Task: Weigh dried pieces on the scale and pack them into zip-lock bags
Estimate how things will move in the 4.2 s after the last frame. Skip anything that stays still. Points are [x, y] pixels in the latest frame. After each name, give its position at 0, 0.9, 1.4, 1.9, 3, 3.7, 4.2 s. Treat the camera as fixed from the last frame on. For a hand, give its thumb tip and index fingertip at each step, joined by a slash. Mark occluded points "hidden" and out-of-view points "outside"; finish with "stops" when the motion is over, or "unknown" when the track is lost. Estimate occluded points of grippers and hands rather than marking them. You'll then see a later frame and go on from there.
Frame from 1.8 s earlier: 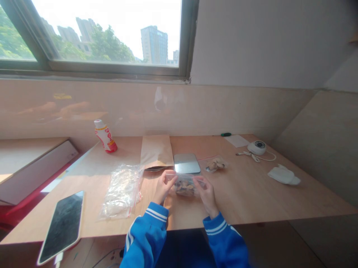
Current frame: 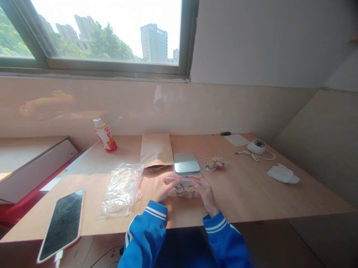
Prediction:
filled clear zip-lock bag: [183, 187] [184, 188] [184, 189] [184, 190] [183, 187] [209, 179] [219, 178]
left hand: [180, 180]/[180, 179] [182, 182]/[182, 181] [185, 183]/[183, 184] [185, 182]/[184, 183] [180, 178]/[180, 182] [155, 168]/[166, 170] [154, 171]/[161, 169]
right hand: [193, 181]/[189, 178] [190, 183]/[188, 185] [187, 184]/[186, 185] [187, 184]/[185, 183] [197, 177]/[189, 179] [227, 169]/[220, 176] [217, 173]/[218, 166]

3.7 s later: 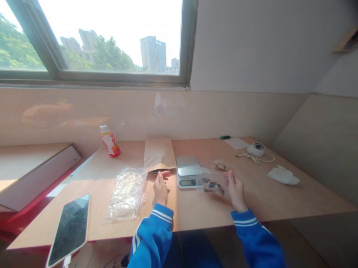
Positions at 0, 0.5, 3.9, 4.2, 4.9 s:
filled clear zip-lock bag: [213, 182] [222, 181] [217, 172] stops
brown kraft paper pouch: [160, 155] [160, 155] hidden [164, 161] [165, 160]
right hand: [230, 171]/[223, 179] [220, 176]/[220, 170] [220, 167]/[215, 168] stops

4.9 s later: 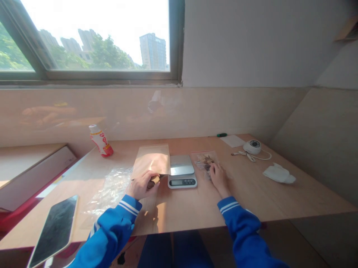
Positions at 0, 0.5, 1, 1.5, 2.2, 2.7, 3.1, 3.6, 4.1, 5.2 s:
handful of dried brown pieces: [154, 181] [149, 173] [180, 165] [177, 161] [190, 166] [185, 164] [182, 163] stops
left hand: [156, 182]/[158, 178] [150, 164]/[152, 166] [183, 154]/[182, 159] [179, 154]/[179, 158] [190, 158]/[188, 159] [186, 157]/[184, 154] [179, 160]/[181, 157] [151, 186]/[154, 180] [153, 182]/[154, 183] [152, 178]/[151, 180]

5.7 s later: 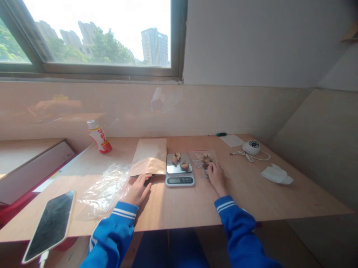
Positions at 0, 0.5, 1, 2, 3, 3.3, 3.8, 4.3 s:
dark dried slice: [147, 182] [166, 172] [173, 166] stops
small bunch of dried brown slices: hidden hidden hidden hidden [152, 176] [151, 179] [147, 177] [146, 187]
left hand: [150, 183]/[152, 178] [169, 175]/[168, 171] [170, 170]/[175, 169] [151, 174]/[152, 177] [152, 177]/[154, 178] [151, 183]/[154, 180] [149, 181]/[150, 178] [150, 191]/[149, 182]

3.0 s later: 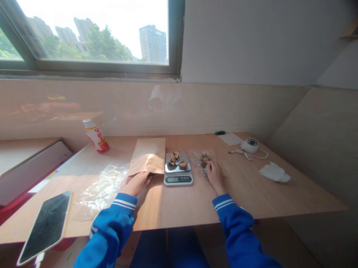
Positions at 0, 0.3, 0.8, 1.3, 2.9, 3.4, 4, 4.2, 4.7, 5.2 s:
small bunch of dried brown slices: [150, 176] [149, 178] [145, 177] [144, 186] hidden [177, 151] [187, 157] [187, 157] [188, 157] [185, 156]
left hand: [150, 177]/[152, 177] [149, 182]/[152, 179] [147, 181]/[148, 177] [147, 190]/[147, 182] unknown

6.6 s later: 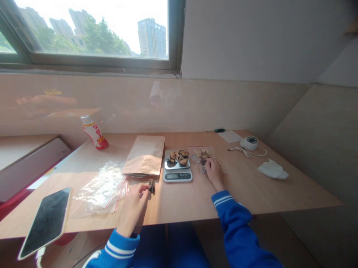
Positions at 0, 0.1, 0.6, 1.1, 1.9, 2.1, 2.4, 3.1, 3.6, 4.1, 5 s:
small dried brown piece: [151, 183] [150, 183] [166, 149] [168, 154] stops
empty clear zip-lock bag: hidden hidden hidden hidden [109, 181] [109, 182] [109, 183] [153, 173] [171, 172] [166, 162] [155, 170]
left hand: [147, 189]/[149, 188] [147, 188]/[149, 187] [163, 154]/[165, 153] [165, 155]/[167, 154] [116, 186]/[118, 185] unknown
right hand: [208, 161]/[205, 163] [208, 161]/[205, 163] [208, 161]/[204, 163] [208, 161]/[204, 162] [210, 161]/[209, 158] [210, 161]/[211, 157] [211, 163]/[210, 160] [157, 196]/[157, 182] [172, 185]/[169, 187] [191, 162]/[188, 162] [182, 160]/[184, 155]

